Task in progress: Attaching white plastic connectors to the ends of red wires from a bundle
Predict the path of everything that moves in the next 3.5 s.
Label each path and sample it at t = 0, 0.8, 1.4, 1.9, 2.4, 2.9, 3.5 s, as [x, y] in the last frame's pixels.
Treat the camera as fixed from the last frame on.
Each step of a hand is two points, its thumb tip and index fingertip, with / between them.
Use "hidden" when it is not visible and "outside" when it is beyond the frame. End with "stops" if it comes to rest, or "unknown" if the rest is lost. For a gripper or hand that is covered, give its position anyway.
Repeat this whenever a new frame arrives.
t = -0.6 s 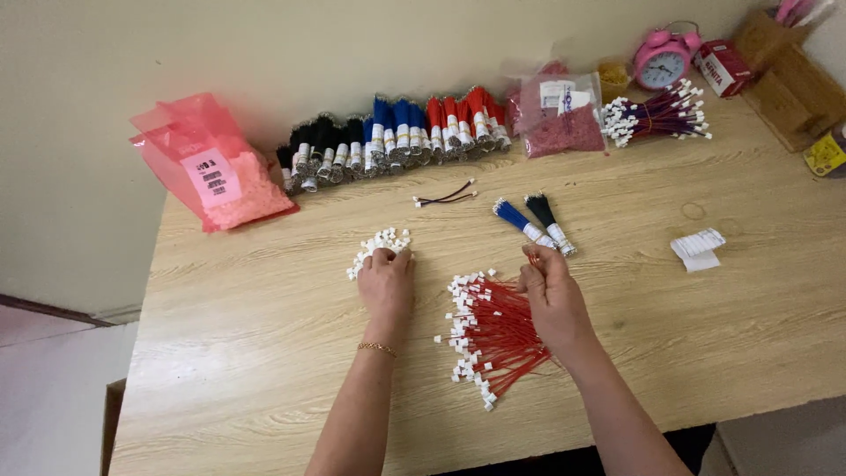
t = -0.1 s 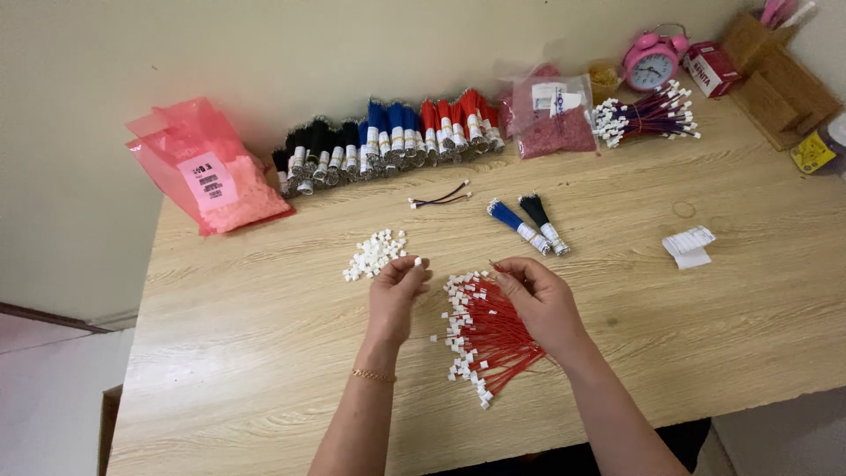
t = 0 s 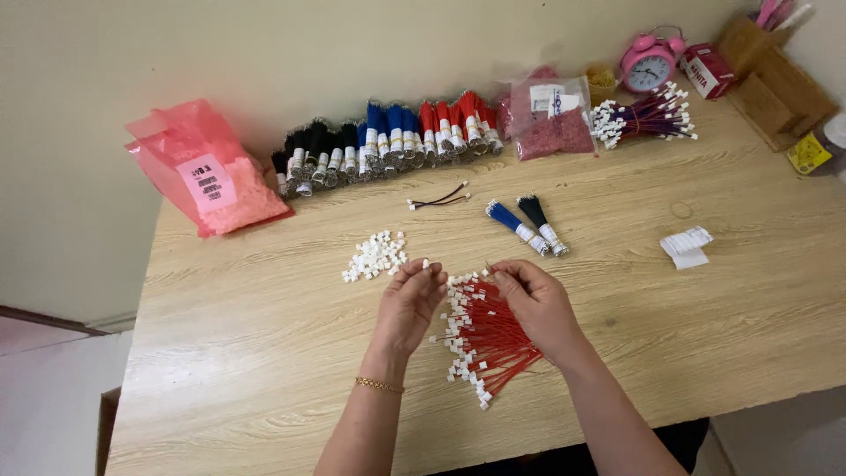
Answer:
small white plastic connector: [426, 263] [449, 274] [476, 279] stops
red wire: [510, 278] [501, 286] [497, 287] [495, 284] stops
left hand: [428, 274]/[424, 264] [448, 279]/[451, 265] [473, 283]/[478, 285] [469, 285]/[470, 273] stops
right hand: [495, 275]/[490, 273] [487, 289]/[485, 285] [489, 289]/[487, 283] [486, 285]/[482, 292] [484, 289]/[490, 291] [489, 289]/[496, 289] [490, 281]/[486, 288]

